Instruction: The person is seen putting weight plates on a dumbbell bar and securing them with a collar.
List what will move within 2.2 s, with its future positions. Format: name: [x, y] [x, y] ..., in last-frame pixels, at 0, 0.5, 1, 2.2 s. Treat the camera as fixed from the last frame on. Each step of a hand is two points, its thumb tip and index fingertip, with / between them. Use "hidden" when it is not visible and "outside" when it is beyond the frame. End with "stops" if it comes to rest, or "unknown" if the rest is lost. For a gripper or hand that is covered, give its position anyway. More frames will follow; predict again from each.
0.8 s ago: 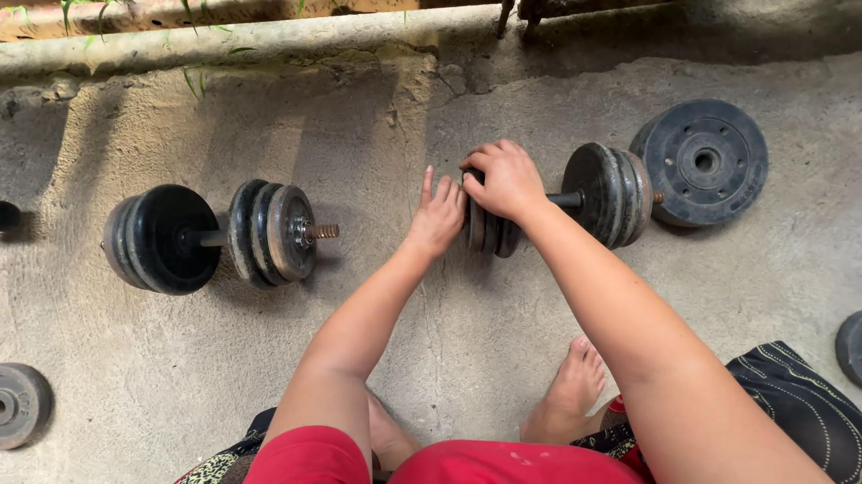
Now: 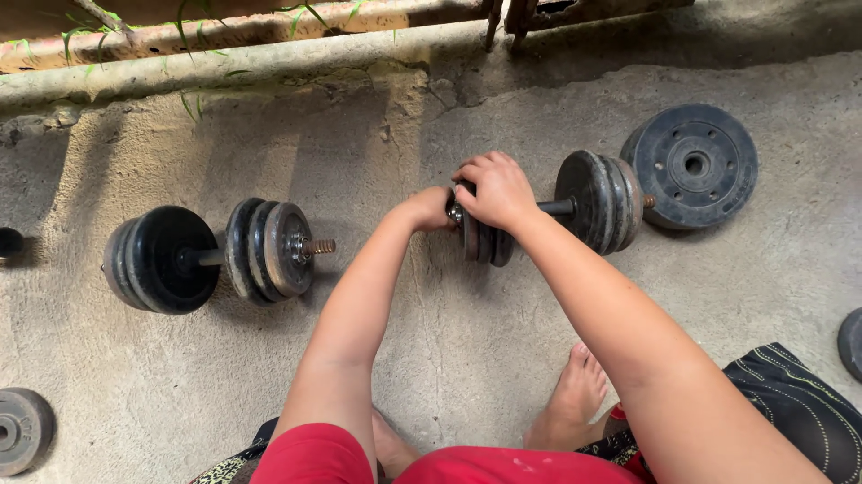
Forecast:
left hand: [460, 232]/[455, 207] [456, 228]/[452, 195] [450, 215]/[454, 205] [462, 223]/[453, 199]
right hand: [460, 188]/[459, 178] [461, 188]/[460, 178] [471, 167]/[470, 164] [615, 146]/[669, 165]

